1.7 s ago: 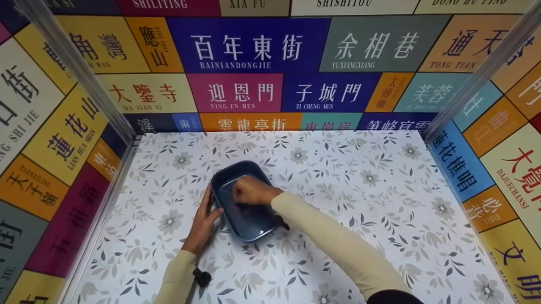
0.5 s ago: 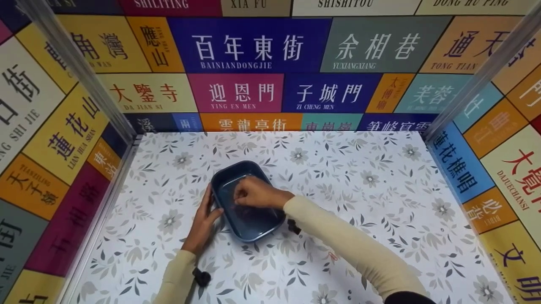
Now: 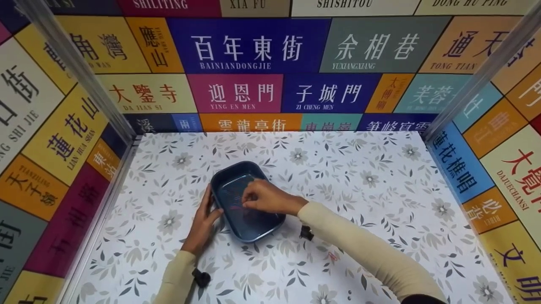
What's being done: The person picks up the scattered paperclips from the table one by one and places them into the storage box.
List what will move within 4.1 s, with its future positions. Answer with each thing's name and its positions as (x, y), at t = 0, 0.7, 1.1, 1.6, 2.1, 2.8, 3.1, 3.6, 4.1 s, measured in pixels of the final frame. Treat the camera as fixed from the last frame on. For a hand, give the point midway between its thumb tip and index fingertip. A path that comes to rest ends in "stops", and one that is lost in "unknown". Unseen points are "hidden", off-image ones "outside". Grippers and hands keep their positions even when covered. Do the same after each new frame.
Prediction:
right hand: (249, 202) (260, 213) (263, 218) (275, 224) (292, 227) (313, 231) (318, 232) (322, 236) (329, 243)

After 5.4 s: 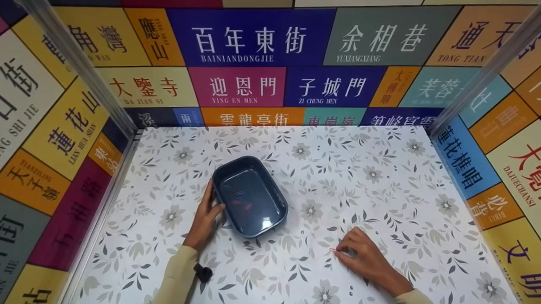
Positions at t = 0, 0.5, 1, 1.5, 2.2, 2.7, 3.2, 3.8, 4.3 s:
pink paperclip: (335, 251) (332, 252) (330, 244) (323, 236) (309, 227) (300, 225) (287, 216) (273, 211) (263, 209)
right hand: (340, 249) (340, 248) (338, 240) (332, 233) (316, 224) (307, 220) (295, 213) (282, 208) (271, 206)

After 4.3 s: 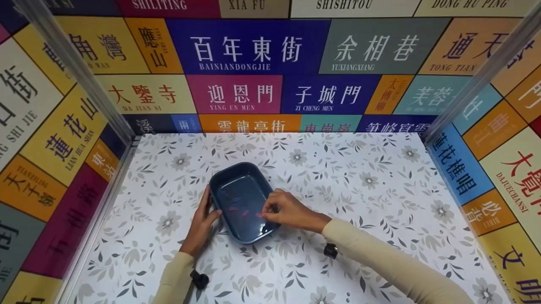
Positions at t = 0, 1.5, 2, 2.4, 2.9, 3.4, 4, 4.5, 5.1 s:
pink paperclip: (260, 215) (242, 210) (238, 208) (236, 206) stops
right hand: (268, 212) (252, 205) (250, 201) (248, 200) (247, 198) (245, 196) (249, 193) (266, 192) (294, 192)

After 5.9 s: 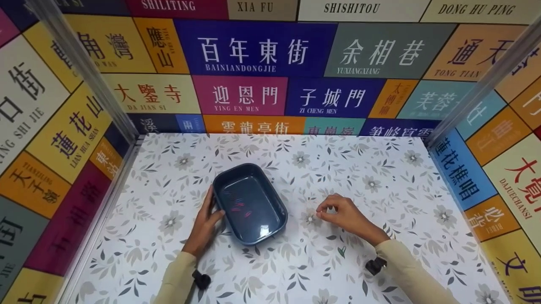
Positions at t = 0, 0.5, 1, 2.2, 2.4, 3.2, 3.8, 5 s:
green paperclip: (341, 252) (341, 252) (341, 252) (341, 251) (341, 250) (328, 241) (312, 241) (280, 222)
right hand: (323, 209) (336, 222) (345, 234) (348, 246) (348, 245) (335, 238) (319, 236) (288, 217)

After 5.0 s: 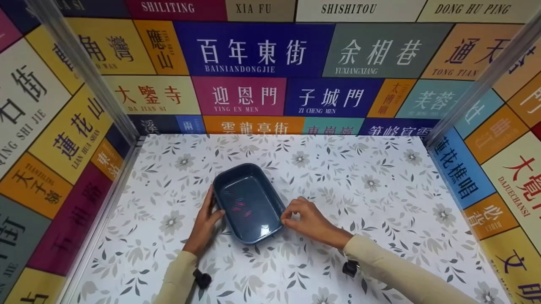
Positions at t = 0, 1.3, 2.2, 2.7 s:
green paperclip: (279, 221) (252, 207) (243, 210) (237, 210)
right hand: (287, 216) (260, 201) (252, 204) (245, 202)

